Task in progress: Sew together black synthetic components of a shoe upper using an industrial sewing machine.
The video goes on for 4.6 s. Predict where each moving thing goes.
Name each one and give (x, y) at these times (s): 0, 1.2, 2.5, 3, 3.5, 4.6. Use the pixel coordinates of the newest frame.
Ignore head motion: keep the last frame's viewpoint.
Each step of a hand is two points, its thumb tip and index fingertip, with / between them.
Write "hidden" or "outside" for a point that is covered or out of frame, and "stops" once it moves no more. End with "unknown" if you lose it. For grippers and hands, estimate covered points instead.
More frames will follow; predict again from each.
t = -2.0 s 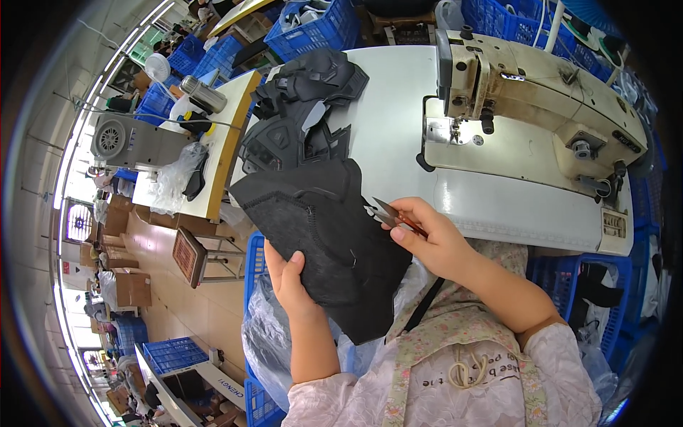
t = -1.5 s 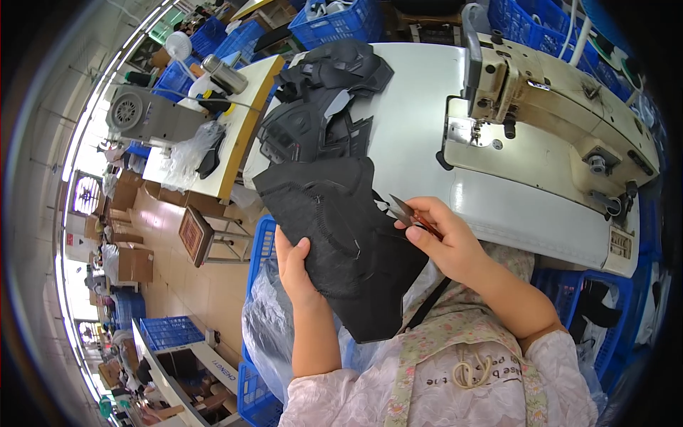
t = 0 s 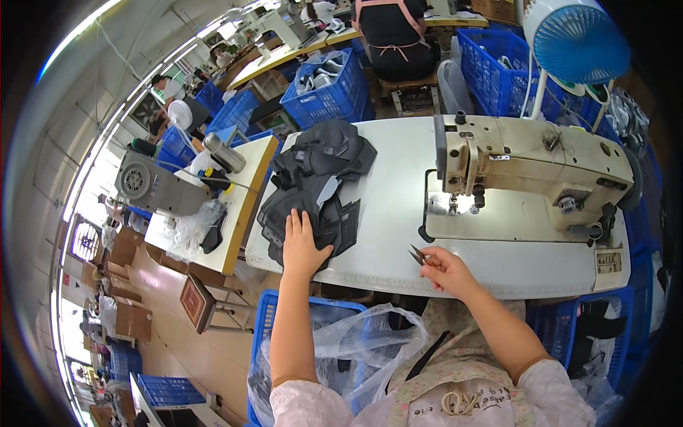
red-handled thread snips: (425, 259) (601, 261) (610, 262) stops
black shoe upper with pull loop: (286, 213) (372, 220) (253, 210) (410, 287) (431, 283) (495, 280)
black fabric lining piece: hidden hidden (576, 347) (513, 354) (520, 271) (565, 274)
left hand: (326, 246)/(304, 213) (369, 241)/(358, 233) (226, 208)/(220, 170) (479, 281)/(483, 283) (506, 289)/(514, 254) (444, 254)/(453, 223)
right hand: (421, 269)/(418, 254) (601, 268)/(598, 258) (572, 353)/(586, 347) (519, 384)/(516, 347) (514, 313)/(518, 289) (554, 293)/(562, 276)

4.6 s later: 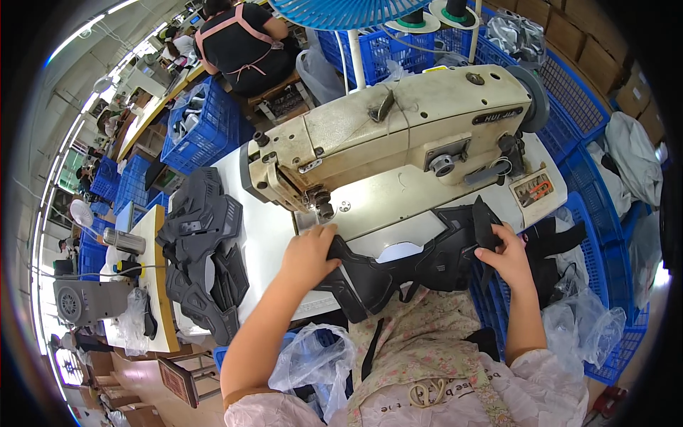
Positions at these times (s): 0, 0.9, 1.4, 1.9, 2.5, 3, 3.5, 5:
black shoe upper with pull loop: (397, 272) (366, 261) (368, 261) (375, 261) (373, 263) (370, 265) (371, 265) (365, 262)
black fabric lining piece: (483, 230) (360, 230) (363, 231) (369, 225) (362, 227) (358, 227) (360, 228) (397, 208)
left hand: (337, 263)/(333, 230) (336, 254)/(313, 228) (332, 246)/(303, 225) (356, 255)/(337, 228) (339, 256)/(317, 231) (338, 254)/(327, 231) (338, 254)/(326, 230) (337, 246)/(316, 221)
right hand: (477, 255)/(482, 232) (376, 246)/(362, 225) (375, 246)/(363, 225) (382, 243)/(371, 220) (378, 242)/(359, 227) (373, 238)/(355, 233) (366, 243)/(354, 233) (361, 239)/(350, 231)

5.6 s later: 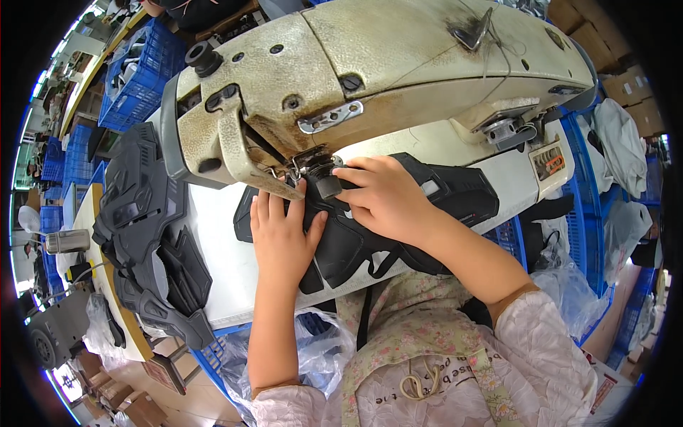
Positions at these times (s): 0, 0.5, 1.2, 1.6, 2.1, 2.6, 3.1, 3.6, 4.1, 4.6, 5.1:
left hand: (320, 214)/(298, 186) (318, 215)/(290, 185) (319, 214)/(288, 186) (318, 214)/(289, 187) (318, 214)/(290, 189) (318, 212)/(293, 186) (318, 209)/(292, 181) (319, 211)/(289, 180) (313, 210)/(285, 183) stops

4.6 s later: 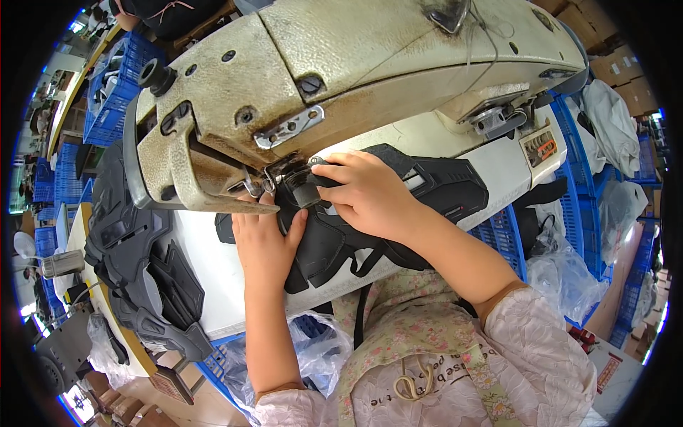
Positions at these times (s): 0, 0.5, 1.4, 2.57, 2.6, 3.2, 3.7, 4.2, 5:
black shoe upper with pull loop: (344, 237) (342, 237) (342, 236) (339, 242) (339, 242) (341, 241) (340, 239) (340, 238) (330, 233)
black fabric lining piece: (393, 159) (393, 159) (390, 159) (376, 161) (376, 161) (375, 159) (371, 160) (375, 159) (372, 155)
left hand: (298, 212)/(267, 191) (298, 214)/(268, 192) (299, 218)/(282, 193) (293, 218)/(279, 190) (296, 218)/(280, 190) (300, 217)/(280, 190) (298, 218)/(267, 191) (298, 214)/(266, 185) (290, 204)/(261, 178)
right hand: (336, 203)/(323, 194) (336, 201)/(323, 193) (333, 199)/(321, 191) (332, 225)/(322, 204) (331, 225)/(322, 204) (332, 225)/(325, 197) (334, 225)/(326, 198) (332, 224)/(326, 197) (326, 216)/(320, 191)

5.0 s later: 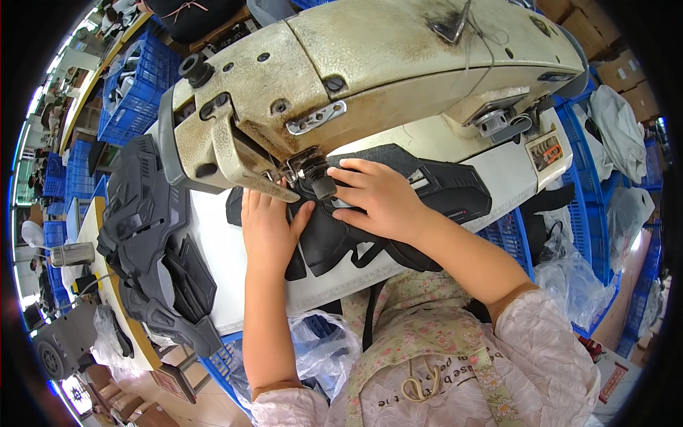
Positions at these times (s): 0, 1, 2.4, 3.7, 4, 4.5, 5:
black shoe upper with pull loop: (344, 232) (340, 234) (331, 237) (297, 260) (290, 261) (288, 261) (277, 258)
black fabric lining piece: (384, 158) (390, 183) (343, 197) (331, 220) (328, 221) (323, 219) (308, 218)
left hand: (306, 204)/(278, 178) (299, 199)/(282, 178) (284, 184)/(278, 180) (288, 212)/(290, 193) (289, 214)/(290, 195) (290, 211)/(291, 196) (279, 208)/(289, 191)
right hand: (340, 215)/(334, 191) (331, 217)/(322, 185) (321, 198)/(318, 171) (355, 212)/(329, 203) (353, 217)/(324, 205) (345, 233)/(322, 226) (332, 237)/(313, 227)

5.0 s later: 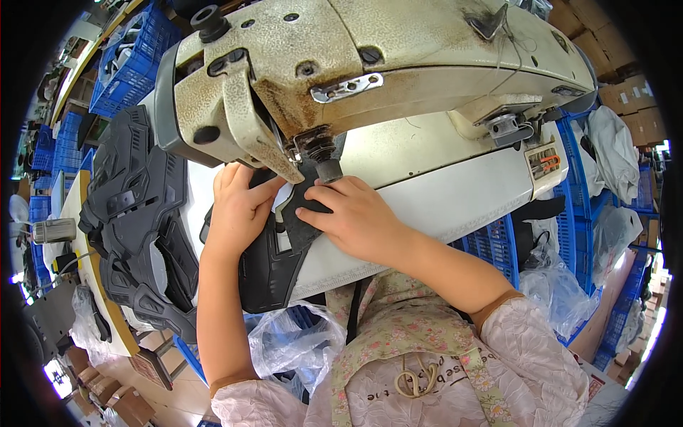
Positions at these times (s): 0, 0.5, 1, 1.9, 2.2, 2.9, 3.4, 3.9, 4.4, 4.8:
black shoe upper with pull loop: (265, 246) (264, 242) (287, 246) (313, 227) (317, 220) (327, 205) (328, 202) (302, 217) stops
black fabric lining piece: (301, 205) (303, 200) (313, 198) (317, 187) (321, 178) (323, 170) hidden hidden hidden hidden
left hand: (271, 193)/(282, 175) (264, 205)/(278, 185) (271, 207)/(280, 183) (282, 202)/(284, 184) (286, 197)/(285, 178) (290, 187)/(286, 164) (295, 182)/(286, 165) (291, 186)/(278, 162) (291, 194)/(279, 160) (293, 193)/(280, 159)
right hand: (325, 226)/(305, 215) (328, 218)/(303, 206) (327, 208)/(306, 196) (325, 182)/(311, 176) (326, 174)/(313, 167) (331, 158)/(310, 151) (336, 160)/(329, 157) (340, 184)/(321, 174) (321, 187)/(317, 177) (330, 188)/(310, 173)

